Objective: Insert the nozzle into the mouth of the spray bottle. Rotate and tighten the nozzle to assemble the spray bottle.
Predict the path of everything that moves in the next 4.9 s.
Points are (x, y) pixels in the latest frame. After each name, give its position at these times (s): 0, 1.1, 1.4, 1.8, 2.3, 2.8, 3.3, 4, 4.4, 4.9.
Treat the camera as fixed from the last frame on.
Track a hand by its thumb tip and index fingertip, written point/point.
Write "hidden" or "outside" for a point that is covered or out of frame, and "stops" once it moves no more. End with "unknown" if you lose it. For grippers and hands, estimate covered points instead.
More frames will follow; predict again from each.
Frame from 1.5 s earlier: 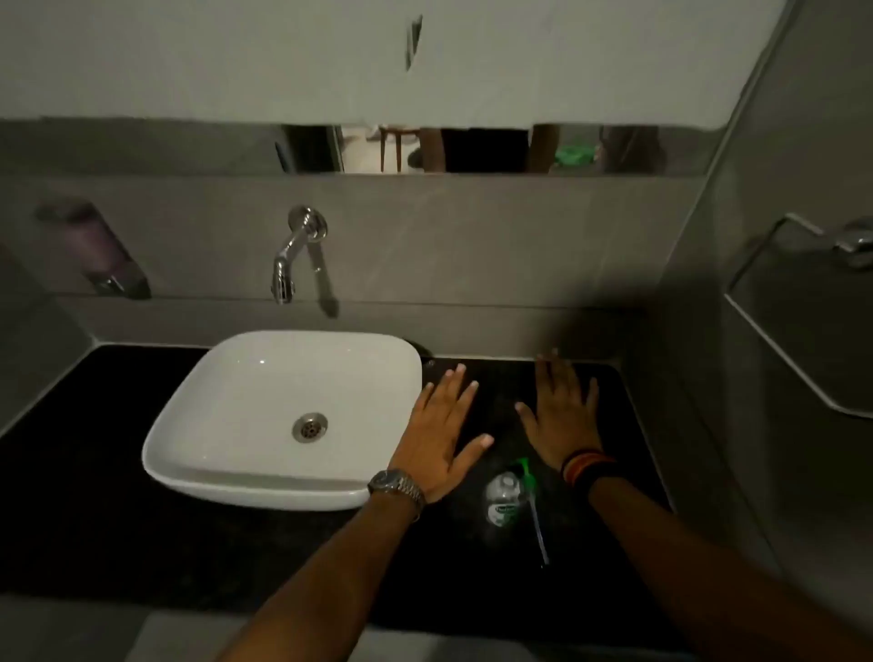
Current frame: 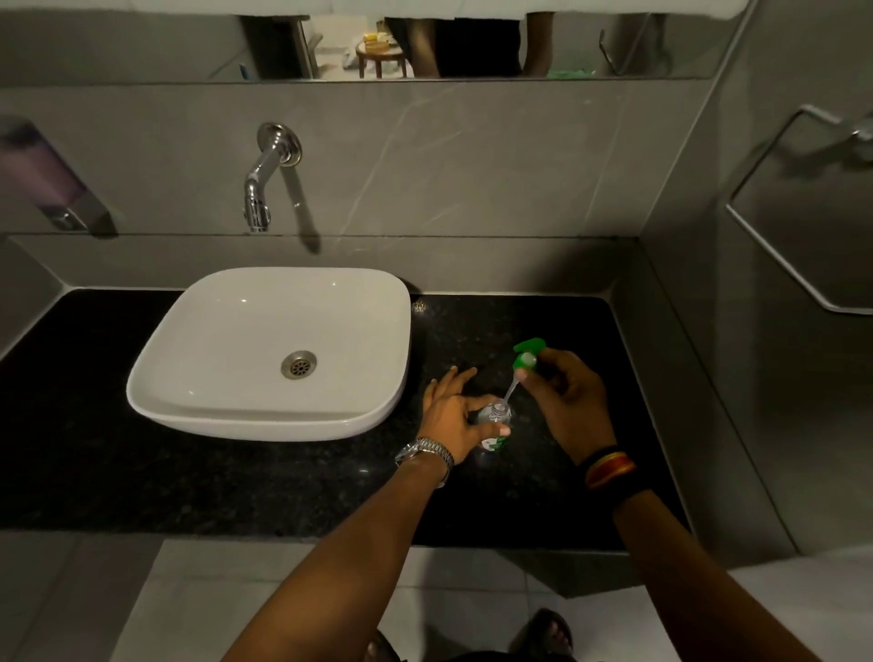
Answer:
green pump nozzle with dip tube: (525, 360) (500, 401) (502, 393) (497, 399) (502, 393) stops
right hand: (520, 374)/(524, 356) (491, 416)/(513, 408) (483, 412)/(513, 408) (485, 421)/(500, 389) (479, 412)/(504, 391) (489, 414)/(496, 399) (493, 416)/(506, 402) (495, 415)/(500, 398) (495, 416)/(494, 393) (500, 402)/(514, 357)

